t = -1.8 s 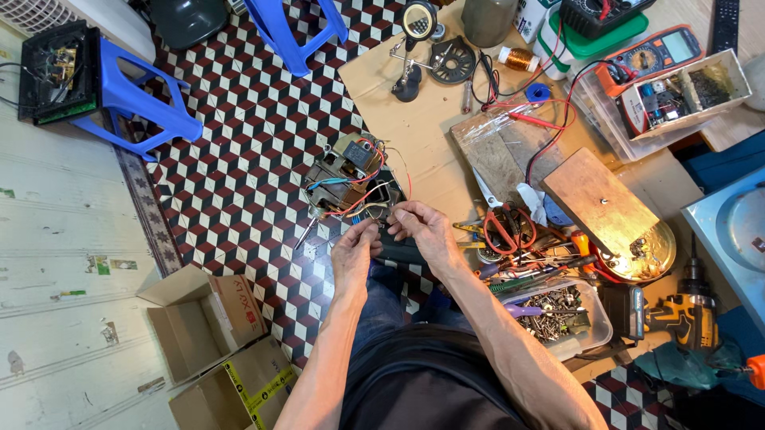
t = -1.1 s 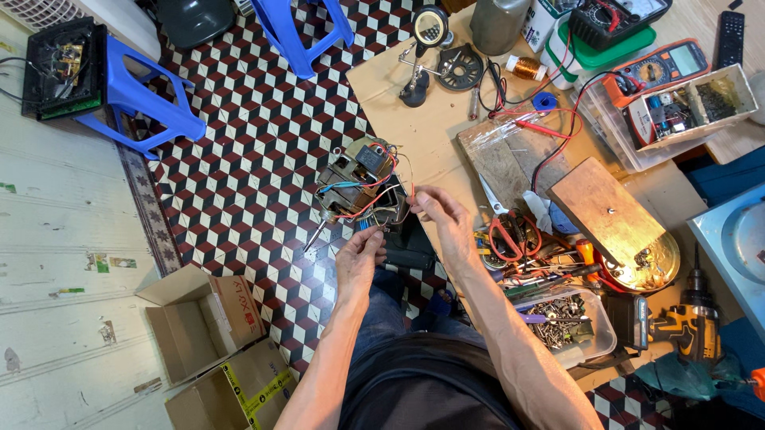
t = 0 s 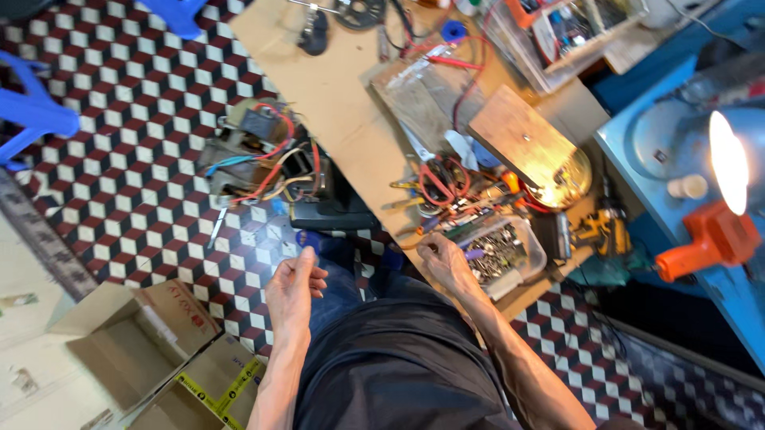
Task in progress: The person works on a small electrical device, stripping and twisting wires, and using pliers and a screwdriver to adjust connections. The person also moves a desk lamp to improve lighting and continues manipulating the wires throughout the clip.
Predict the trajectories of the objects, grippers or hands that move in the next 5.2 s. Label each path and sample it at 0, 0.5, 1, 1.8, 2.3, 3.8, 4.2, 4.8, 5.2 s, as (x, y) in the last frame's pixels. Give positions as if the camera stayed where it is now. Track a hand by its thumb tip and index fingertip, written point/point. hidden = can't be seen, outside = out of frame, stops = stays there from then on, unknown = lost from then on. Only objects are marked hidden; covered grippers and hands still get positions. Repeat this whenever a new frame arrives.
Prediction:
left hand: (307, 251)/(315, 263) (295, 242)/(298, 246) (300, 224)/(290, 211) (309, 221)/(310, 221) (307, 233)/(315, 245) (272, 197)/(281, 190) (276, 197)/(287, 192) (277, 201)/(285, 197) (282, 200)/(286, 201)
right hand: (420, 246)/(420, 247) (492, 255)/(485, 267) (431, 183)/(444, 165) (381, 232)/(381, 227) (429, 188)/(441, 173) (296, 197)/(295, 193) (300, 202)/(298, 198) (306, 203)/(303, 201) (300, 205)/(302, 203)

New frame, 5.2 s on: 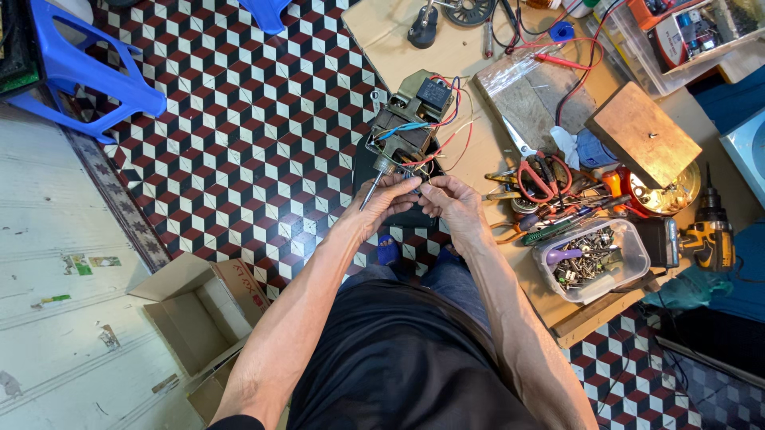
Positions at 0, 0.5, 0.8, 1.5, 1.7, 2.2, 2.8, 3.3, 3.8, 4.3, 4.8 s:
bundle of colored motor wires: (421, 166) (417, 168) (416, 167) (416, 171) (415, 171) (419, 172) (412, 182) (416, 181) (420, 179) stops
left hand: (414, 180)/(412, 183) (416, 184)/(414, 181) (415, 188)/(412, 181) (408, 175)/(408, 183) (405, 177)/(405, 184) (398, 183)/(398, 182) (384, 190)/(378, 188) (385, 191)/(383, 191) (389, 189)/(388, 189) stops
right hand: (426, 188)/(425, 186) (422, 196)/(426, 185) (423, 194)/(421, 190) (427, 190)/(421, 187) (437, 193)/(434, 183) (423, 190)/(429, 185) (398, 199)/(398, 196) (415, 193)/(413, 195) (417, 195)/(419, 191) (426, 178)/(423, 170) (438, 170)/(431, 165)

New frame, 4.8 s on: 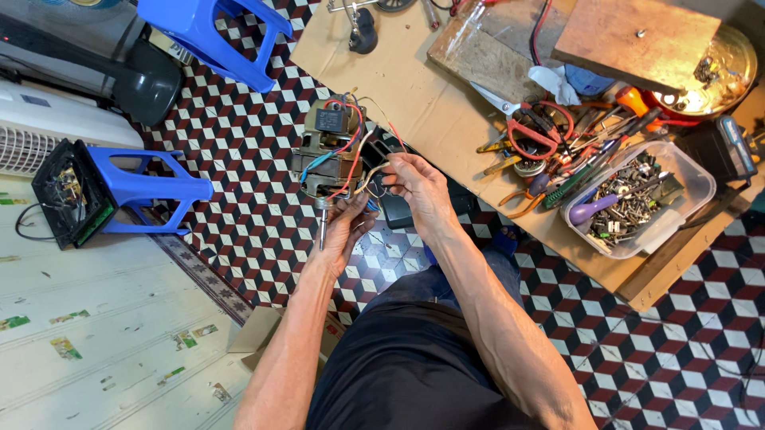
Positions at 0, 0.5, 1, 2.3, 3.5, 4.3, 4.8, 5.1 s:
green-handled utility knife: (570, 182) (570, 182) (570, 182) (570, 182) hidden (758, 186) outside outside
bundle of colored motor wires: (368, 179) (366, 182) (369, 175) (368, 159) (368, 171) stops
left hand: (364, 198)/(365, 199) (388, 235)/(395, 232) (385, 168)/(396, 170) (378, 179)/(391, 175) (379, 191)/(389, 178) (437, 201)/(450, 197) (651, 51)/(636, 32) (673, 26)/outside
right hand: (398, 163)/(392, 160) (412, 177)/(408, 169) (411, 174)/(414, 157) (410, 164)/(407, 169) (581, 155)/(602, 156) outside outside outside

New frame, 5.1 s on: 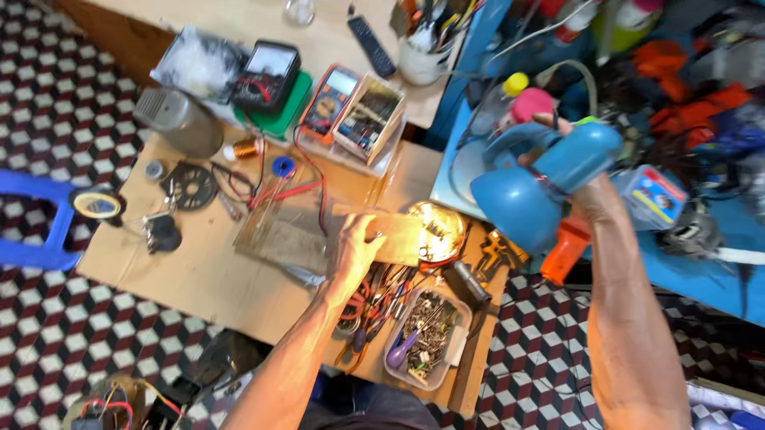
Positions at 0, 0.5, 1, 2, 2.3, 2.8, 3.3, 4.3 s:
blue desk lamp: (540, 185) (534, 179) (375, 130) (256, 219) (248, 229) (227, 256) (221, 257) (243, 217)
green-handled utility knife: (584, 178) (544, 108) hidden hidden hidden hidden hidden hidden
left hand: (386, 234)/(376, 210) (336, 251)/(326, 250) (306, 302)/(300, 302) (281, 348)/(279, 347) (286, 340)/(283, 339) (255, 270)/(240, 266) (280, 210)/(276, 199) (297, 224)/(285, 207)
right hand: (543, 148)/(540, 121) (511, 126)/(523, 127) (390, 115)/(399, 108) (265, 188)/(267, 188) (270, 165)/(266, 181) (269, 217)/(260, 196) (262, 201)/(259, 186) (272, 201)/(279, 202)

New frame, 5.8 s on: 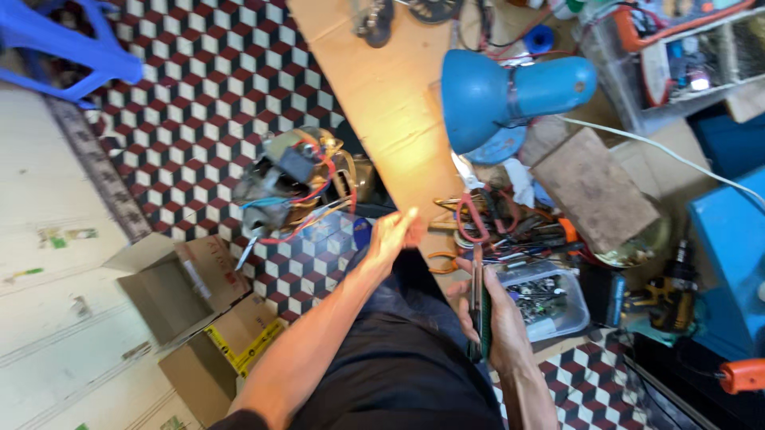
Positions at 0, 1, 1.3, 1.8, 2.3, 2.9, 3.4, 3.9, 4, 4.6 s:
green-handled utility knife: (480, 305) (369, 290) (354, 257) (381, 268) (384, 259) (381, 255) (382, 254) (380, 251) (379, 251) (414, 253)
bundle of colored motor wires: (320, 213) (299, 227) (313, 218) (310, 212) (301, 209) (302, 205) stops
left hand: (417, 204)/(426, 215) (323, 235)/(333, 215) (332, 214)/(342, 201) (329, 207)/(341, 202) (319, 206)/(330, 195) (320, 205)/(328, 192) stops
right hand: (492, 269)/(464, 261) (367, 258)/(377, 227) (339, 246)/(358, 206) (353, 240)/(360, 202) (347, 230)/(348, 203) (341, 228)/(345, 204) (340, 225)/(347, 204) (338, 221)/(343, 204) (339, 220)/(343, 204) (378, 219)/(379, 204)

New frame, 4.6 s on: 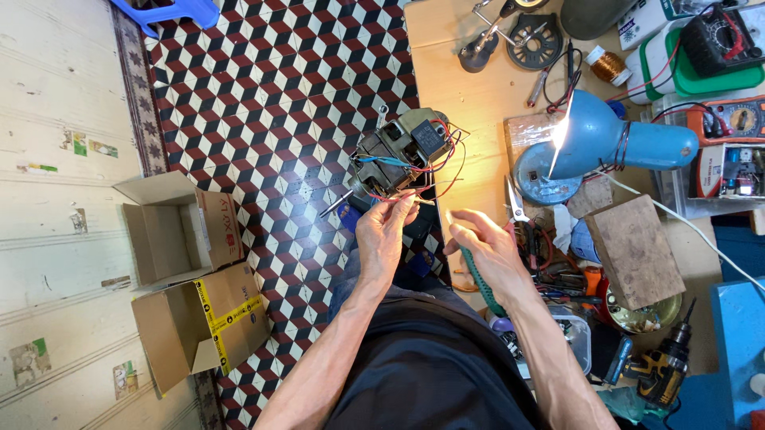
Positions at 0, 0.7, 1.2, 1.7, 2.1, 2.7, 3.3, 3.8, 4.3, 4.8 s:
green-handled utility knife: (475, 270) (449, 262) (448, 260) (453, 264) (458, 266) (468, 266) (465, 243) (458, 246) (460, 272) (448, 271)
left hand: (405, 200)/(412, 195) (404, 200)/(410, 196) (405, 200)/(411, 195) (410, 202)/(413, 196) (413, 201)/(416, 197) (416, 206)/(421, 202) (414, 210)/(416, 210) (411, 212)/(415, 211) (406, 200)/(415, 202) (405, 202)/(417, 203)
right hand: (454, 229)/(451, 216) (423, 222)/(427, 203) (422, 220)/(425, 201) (427, 220)/(428, 201) (433, 224)/(428, 209) (461, 219)/(445, 213) (437, 219)/(435, 217) (426, 226)/(426, 240) (443, 228)/(435, 211) (423, 228)/(419, 215)

